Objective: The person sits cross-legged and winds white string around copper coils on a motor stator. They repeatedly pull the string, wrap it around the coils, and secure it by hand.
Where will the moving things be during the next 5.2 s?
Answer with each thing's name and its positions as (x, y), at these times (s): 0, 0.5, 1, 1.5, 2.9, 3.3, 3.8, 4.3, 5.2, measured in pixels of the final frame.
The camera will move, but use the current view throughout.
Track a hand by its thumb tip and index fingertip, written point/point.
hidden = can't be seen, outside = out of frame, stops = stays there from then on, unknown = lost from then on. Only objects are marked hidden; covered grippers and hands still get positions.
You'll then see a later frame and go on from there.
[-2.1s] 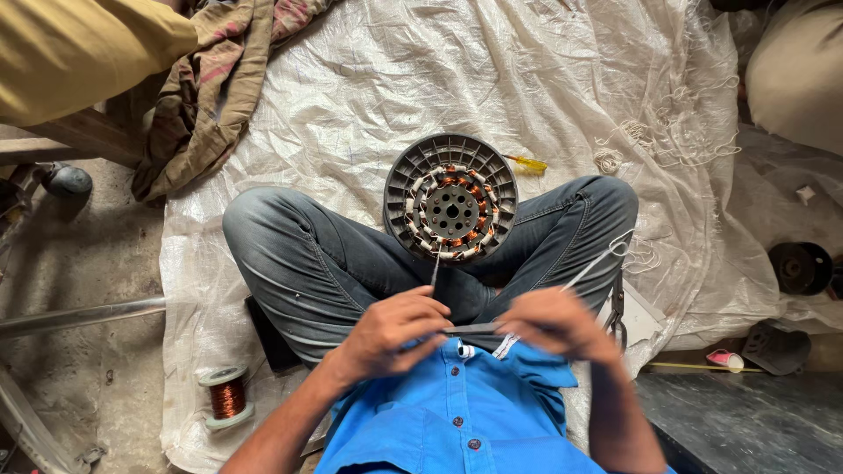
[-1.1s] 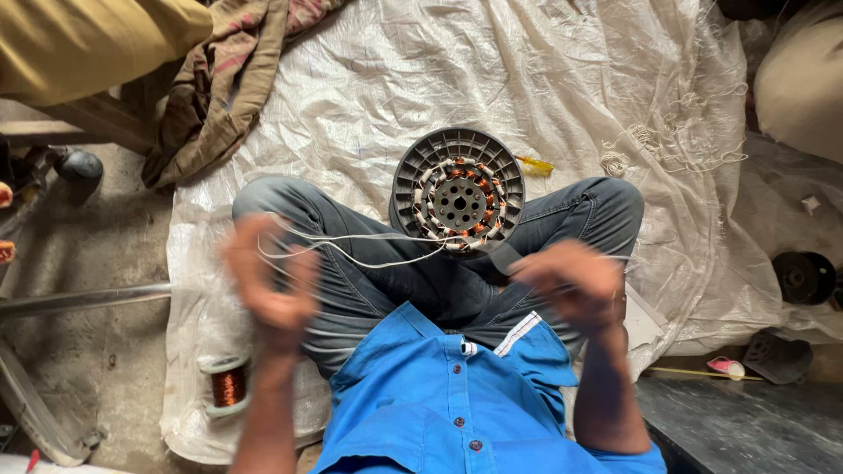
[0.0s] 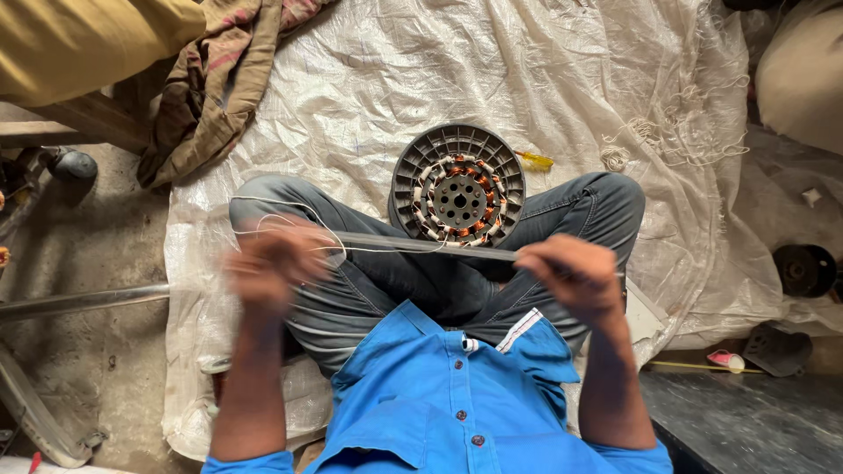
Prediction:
long white string: (362, 241) (316, 246) (317, 235) (342, 249) (321, 229) (326, 230) (321, 227) stops
left hand: (239, 281)/(300, 244) (435, 303)/(446, 284) (443, 312)/(440, 259) (338, 283)/(354, 289) (452, 270)/(444, 261) (466, 264)/(443, 266) (464, 260)/(440, 255) (440, 246)/(434, 237) (428, 229)/(429, 215)
right hand: (520, 259)/(525, 249) (461, 307)/(464, 297) (473, 296)/(476, 283) (524, 257)/(525, 242) (461, 278)/(462, 256) (484, 271)/(491, 260) (497, 258)/(505, 252) (499, 223)/(507, 221) (479, 203)/(483, 195)

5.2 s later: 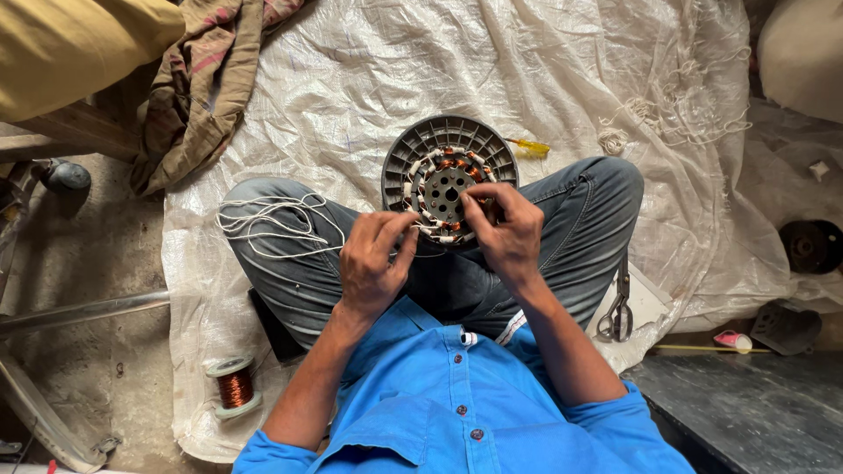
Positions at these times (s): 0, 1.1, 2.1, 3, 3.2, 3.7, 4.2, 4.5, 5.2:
long white string: (300, 234) (296, 236) (367, 287) (348, 258) (454, 239) (433, 243) (442, 242) (515, 233) (588, 230)
left hand: (415, 231)/(415, 217) (447, 249)/(441, 238) (461, 365)/(463, 363) (432, 267)/(430, 261) (417, 265)/(414, 256) (436, 270)/(430, 259) (442, 268)/(435, 259) (413, 255)/(403, 249) (422, 266)/(419, 259)
right hand: (467, 201)/(470, 193) (457, 205)/(458, 194) (474, 319)/(461, 301) (540, 277)/(537, 267) (803, 231)/(803, 226) (641, 296)/(574, 272) (496, 271)/(494, 260) (787, 217)/(762, 230) (779, 211)/(793, 205)

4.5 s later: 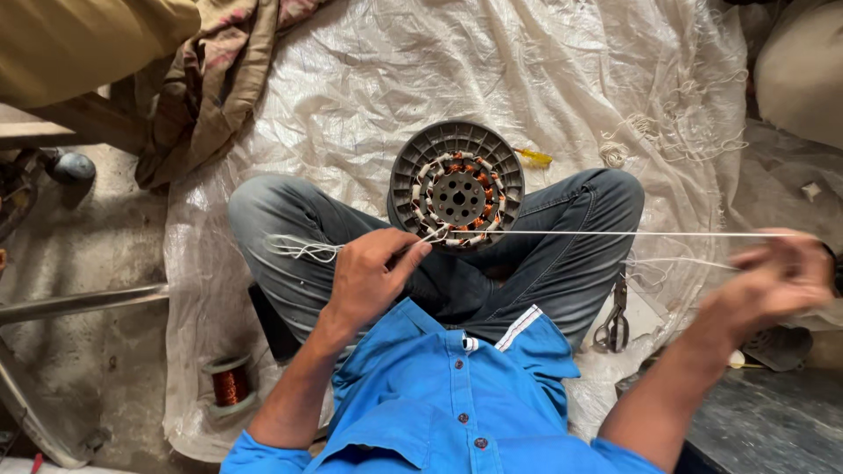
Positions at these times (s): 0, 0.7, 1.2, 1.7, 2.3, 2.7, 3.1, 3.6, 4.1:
long white string: (527, 233) (598, 233) (554, 235) (552, 258) (470, 211) (468, 212) (454, 207) (459, 206) (466, 237)
left hand: (426, 248)/(416, 243) (434, 260)/(431, 253) (435, 261)/(433, 253) (450, 259)/(463, 253) (451, 236)/(453, 209) (450, 250)/(449, 223) (451, 252)/(448, 223) stops
right hand: (793, 229)/(768, 242) (785, 223)/(799, 218) (652, 247)/(638, 256) (458, 259)/(457, 243) (460, 246)/(467, 241) (463, 241)/(469, 234) (460, 214)/(464, 208) (469, 215)/(487, 190) (499, 276)/(502, 264)

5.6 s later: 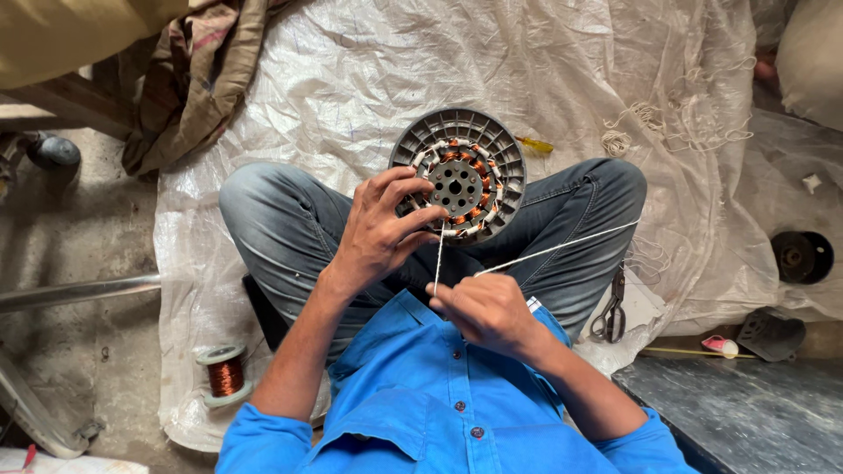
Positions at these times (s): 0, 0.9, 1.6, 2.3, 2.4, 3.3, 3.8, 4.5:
long white string: (494, 269) (544, 258) (441, 278) (441, 282) (392, 235) (360, 221) (369, 221) (320, 213)
left hand: (435, 243)/(442, 214) (440, 295)/(441, 290) (341, 277)/(362, 287) (416, 290)/(422, 281) (279, 217)/(296, 223) (265, 195)/(241, 185) (253, 219)/(271, 208) (429, 270)/(426, 262)
right hand: (433, 306)/(430, 290) (672, 216)/(672, 219) (512, 294)/(517, 274) (484, 288)/(489, 276) (522, 258)/(528, 249) (526, 247)/(528, 240) (536, 244)/(539, 234) (485, 288)/(482, 265)

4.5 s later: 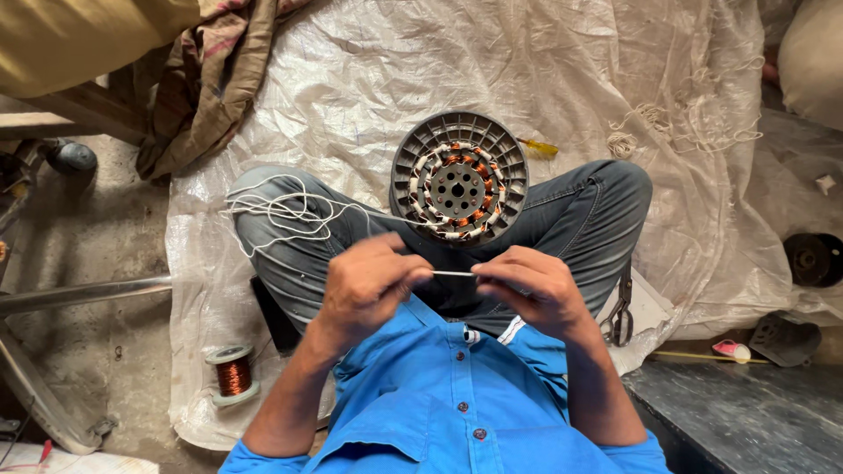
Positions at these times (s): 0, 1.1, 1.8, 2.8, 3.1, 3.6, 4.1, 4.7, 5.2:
left hand: (425, 276)/(421, 268) (447, 259)/(452, 253) (439, 237)/(435, 226) (434, 231)/(429, 220) (439, 231)/(430, 225) (436, 228)/(427, 223) (438, 229)/(429, 224) (436, 226)/(426, 220) (448, 240)/(446, 229)
right hand: (482, 293)/(478, 270) (502, 260)/(507, 251) (480, 247)/(485, 235) (483, 221)/(490, 216) (484, 220)/(489, 214) (488, 214)/(492, 208) (492, 208)/(495, 204) (481, 195)/(481, 190) (467, 206)/(472, 186)

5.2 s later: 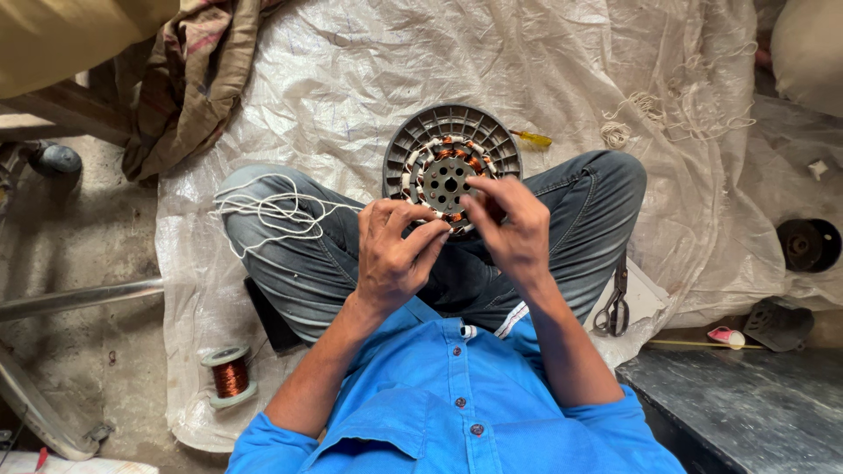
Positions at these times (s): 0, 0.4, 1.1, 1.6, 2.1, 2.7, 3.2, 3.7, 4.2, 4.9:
long white string: (296, 213) (353, 209) (425, 224) (411, 222) (412, 222) (409, 223) (489, 217) (496, 224) (489, 242) (535, 228)
left hand: (445, 236)/(443, 225) (464, 294)/(472, 278) (439, 256)/(457, 265) (454, 262)/(461, 258) (454, 263)/(456, 256) (452, 264)/(450, 254) (437, 254)/(428, 247) (445, 264)/(439, 256) (464, 284)/(460, 274) (455, 245)/(478, 244)
right hand: (463, 201)/(468, 180) (453, 322)/(449, 316) (730, 269)/(684, 244) (498, 273)/(501, 254) (582, 225)/(591, 195) (577, 230)/(570, 203) (785, 203)/(840, 195) (727, 240)/(710, 225) (554, 296)/(546, 274) (462, 271)/(457, 253)

